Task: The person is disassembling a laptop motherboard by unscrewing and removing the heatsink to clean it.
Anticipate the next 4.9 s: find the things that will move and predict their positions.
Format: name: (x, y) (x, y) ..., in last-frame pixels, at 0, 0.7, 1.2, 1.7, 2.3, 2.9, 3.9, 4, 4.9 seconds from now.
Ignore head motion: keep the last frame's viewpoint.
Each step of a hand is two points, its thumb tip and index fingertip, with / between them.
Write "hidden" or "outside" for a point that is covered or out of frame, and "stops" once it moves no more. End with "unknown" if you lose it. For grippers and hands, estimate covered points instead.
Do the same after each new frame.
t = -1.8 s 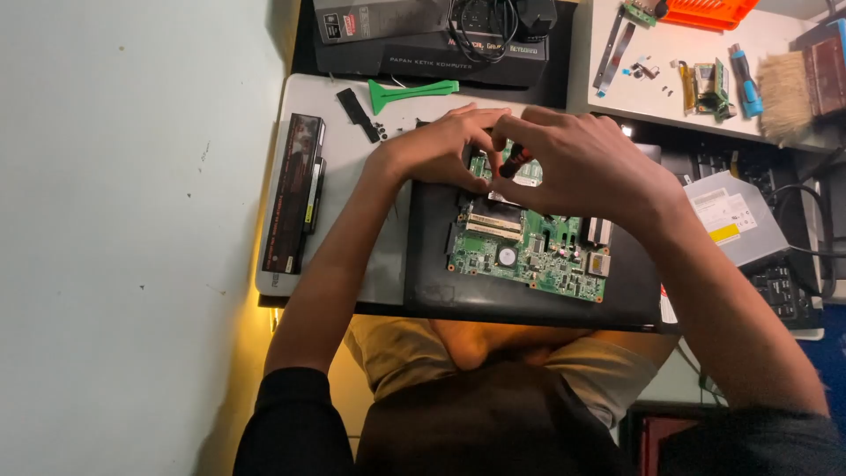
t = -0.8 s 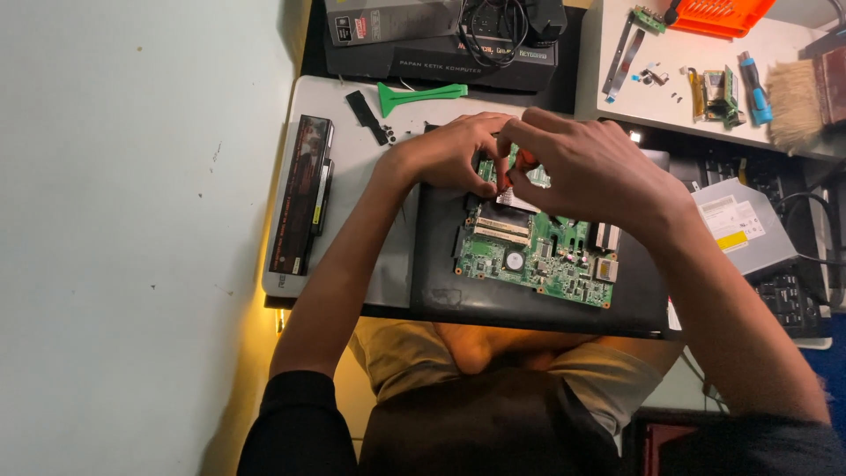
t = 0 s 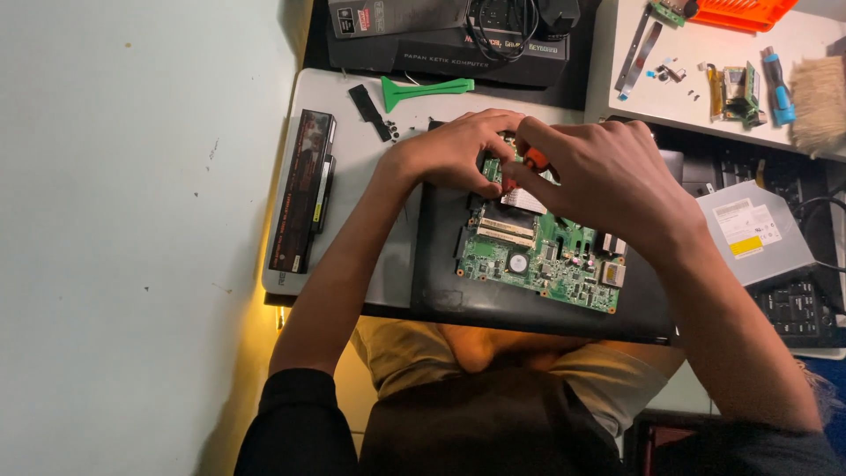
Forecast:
orange and black screwdriver: (529, 164) (569, 144) (552, 124) (541, 127) (563, 111) (568, 114) (567, 121) (567, 121) (641, 158)
left hand: (497, 196)/(499, 185) (502, 178)/(501, 176) (472, 133)/(469, 132) (448, 119)/(446, 123) (410, 106)/(373, 121) (329, 132)/(344, 135) (356, 115)/(344, 116) (351, 115)/(343, 116) (524, 213)/(534, 170)
right hand: (519, 171)/(531, 152) (542, 153)/(560, 131) (545, 120)/(559, 110) (542, 121)/(555, 112) (562, 102)/(575, 98) (568, 105)/(580, 102) (562, 108)/(575, 111) (562, 109)/(575, 113) (657, 151)/(662, 152)

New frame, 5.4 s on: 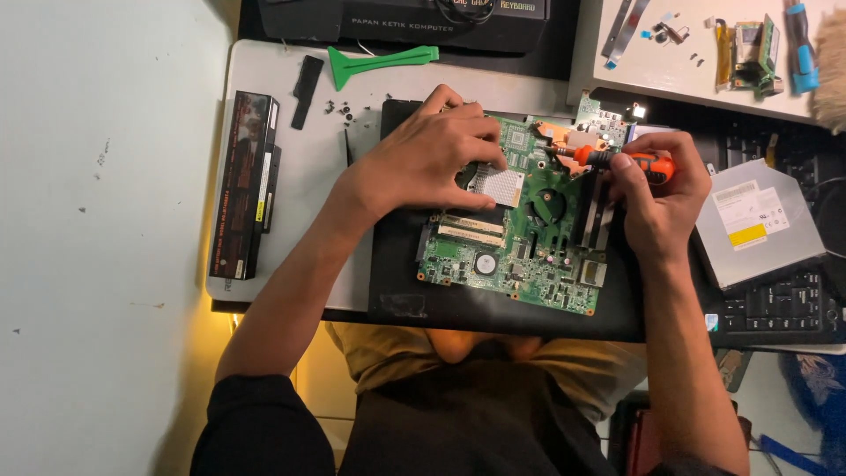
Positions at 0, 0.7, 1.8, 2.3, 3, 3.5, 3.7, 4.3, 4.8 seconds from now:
orange and black screwdriver: (613, 160) (605, 153) (317, 177) stops
black tweezers: (348, 145) hidden (315, 208) (553, 179) (545, 181) (539, 177) (538, 177) hidden hidden
left hand: (492, 204)/(493, 173) (489, 170)/(493, 124) (280, 5)/(276, 57) (493, 172)/(484, 153) (490, 197)/(496, 162) (494, 202)/(498, 160) (495, 202)/(499, 160) (495, 204)/(498, 161) (499, 194)/(511, 130)
right hand: (618, 153)/(632, 153) (589, 162)/(628, 154) (331, 187)/(302, 195) (565, 188)/(549, 171) (557, 190)/(547, 183) (549, 185)/(545, 177) (548, 183)/(545, 177) (538, 185)/(544, 185) (555, 185)/(557, 180)

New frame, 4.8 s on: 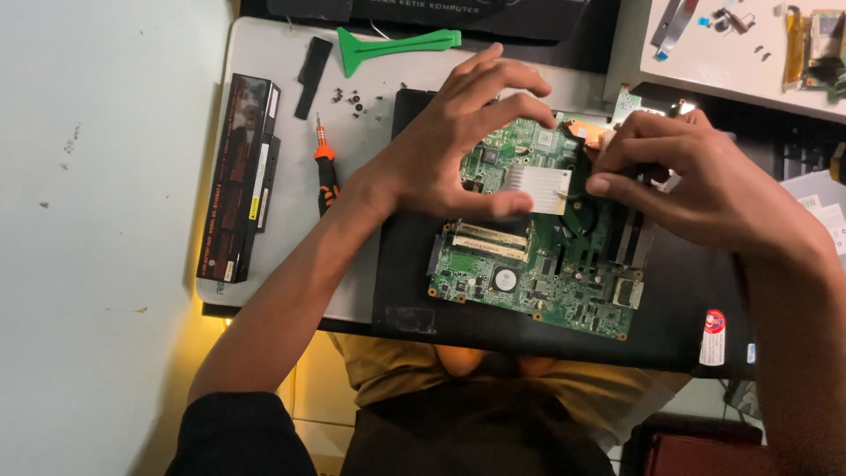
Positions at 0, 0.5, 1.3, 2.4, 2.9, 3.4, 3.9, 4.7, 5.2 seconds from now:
black tweezers: hidden (647, 142) (616, 164) (661, 146) (655, 147) (624, 153) (619, 150) hidden hidden
silver finned heatsink: (537, 189) (587, 129) (553, 148) (548, 131) (544, 132) (547, 148) (547, 150) (813, 97) (770, 110)
left hand: (531, 203)/(548, 129) (504, 102)/(494, 124) (544, 207)/(559, 94) (540, 156)/(550, 100) (538, 154)/(547, 102) (534, 168)/(550, 121) (533, 170)/(551, 122) (543, 167)/(557, 99) (541, 150)/(545, 106)
right hand: (594, 194)/(594, 188) (641, 132)/(672, 135) (605, 161)/(609, 178) (642, 143)/(651, 130) (629, 143)/(640, 127) (611, 145)/(613, 135) (604, 147)/(606, 135) (727, 146)/(696, 139) (695, 153)/(686, 149)

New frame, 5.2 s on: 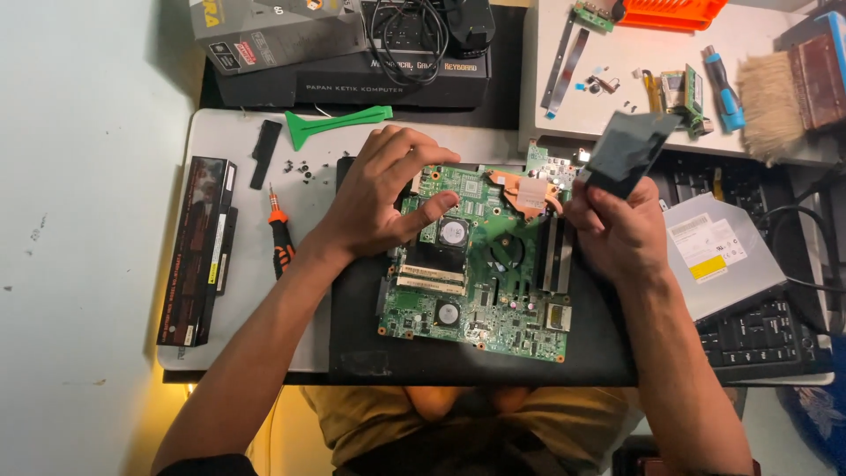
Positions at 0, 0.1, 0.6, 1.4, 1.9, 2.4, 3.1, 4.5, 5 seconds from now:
black tweezers: hidden hidden (526, 204) (564, 185) (518, 221) (639, 168) (650, 151) (632, 152) hidden
silver finned heatsink: (629, 152) (557, 181) (466, 211) (458, 196) (478, 223) (617, 129) (609, 119) (610, 111) (610, 111)
left hand: (454, 199)/(456, 163) (458, 210)/(457, 165) (472, 233)/(465, 183) (467, 219)/(463, 176) (478, 246)/(486, 199) (472, 235)/(476, 149) (472, 231)/(469, 135) (470, 233)/(476, 154) (470, 231)/(475, 156)
right hand: (590, 189)/(582, 187) (551, 198)/(551, 203) (514, 206)/(514, 201) (548, 180)/(545, 165) (492, 241)/(506, 209) (643, 134)/(625, 130) (622, 131)/(623, 120) (600, 137)/(627, 126) (597, 138)/(623, 136)

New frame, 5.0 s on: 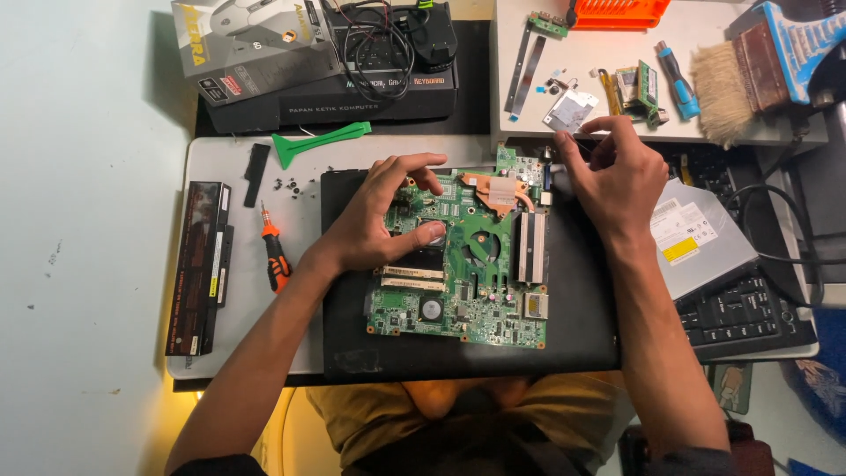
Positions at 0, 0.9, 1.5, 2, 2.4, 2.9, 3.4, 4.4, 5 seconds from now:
orange and black screwdriver: (275, 250) (275, 250) (275, 250) (275, 250) (275, 250) (285, 252) (445, 224) (531, 151) (477, 130)
black tweezers: hidden hidden (448, 222) (448, 217) hidden hidden hidden (275, 257) (275, 257)
left hand: (445, 231)/(444, 162) (391, 169)/(384, 181) (441, 228)/(441, 204) (392, 203)/(411, 193) (242, 255)/(225, 273) (286, 254)/(287, 262) (433, 254)/(417, 243) (454, 196)/(457, 174) (466, 180)/(462, 176)
right hand: (563, 136)/(588, 132) (475, 178)/(460, 157) (455, 218)/(451, 199) (451, 252)/(442, 200) (560, 153)/(532, 149) (553, 142)/(555, 162) (488, 238)/(446, 206) (517, 148)/(528, 137) (450, 125)/(524, 140)

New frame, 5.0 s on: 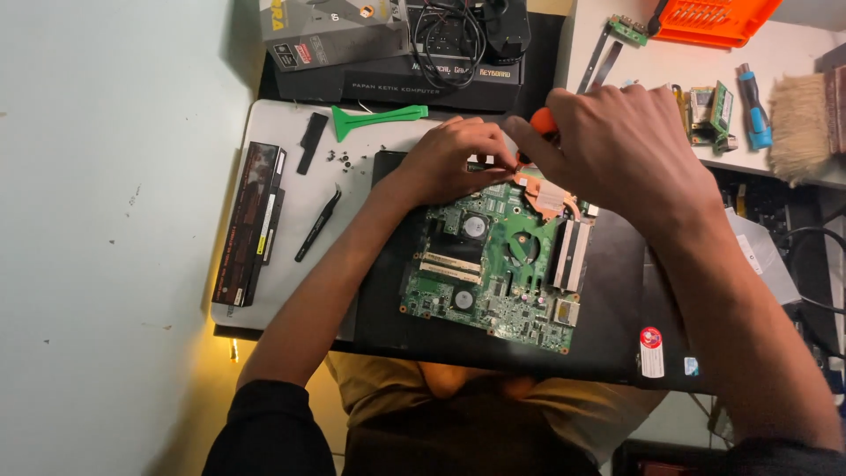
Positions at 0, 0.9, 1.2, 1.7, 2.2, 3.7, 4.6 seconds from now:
orange and black screwdriver: (538, 131) (539, 149) (540, 142) (536, 143) (541, 142) (559, 141) (621, 182)
right hand: (513, 123)/(584, 148) (524, 156)/(577, 165) (499, 163)/(554, 130) (528, 159)/(533, 136) (504, 151)/(553, 125) (550, 137)/(563, 126) (606, 182)/(616, 174)

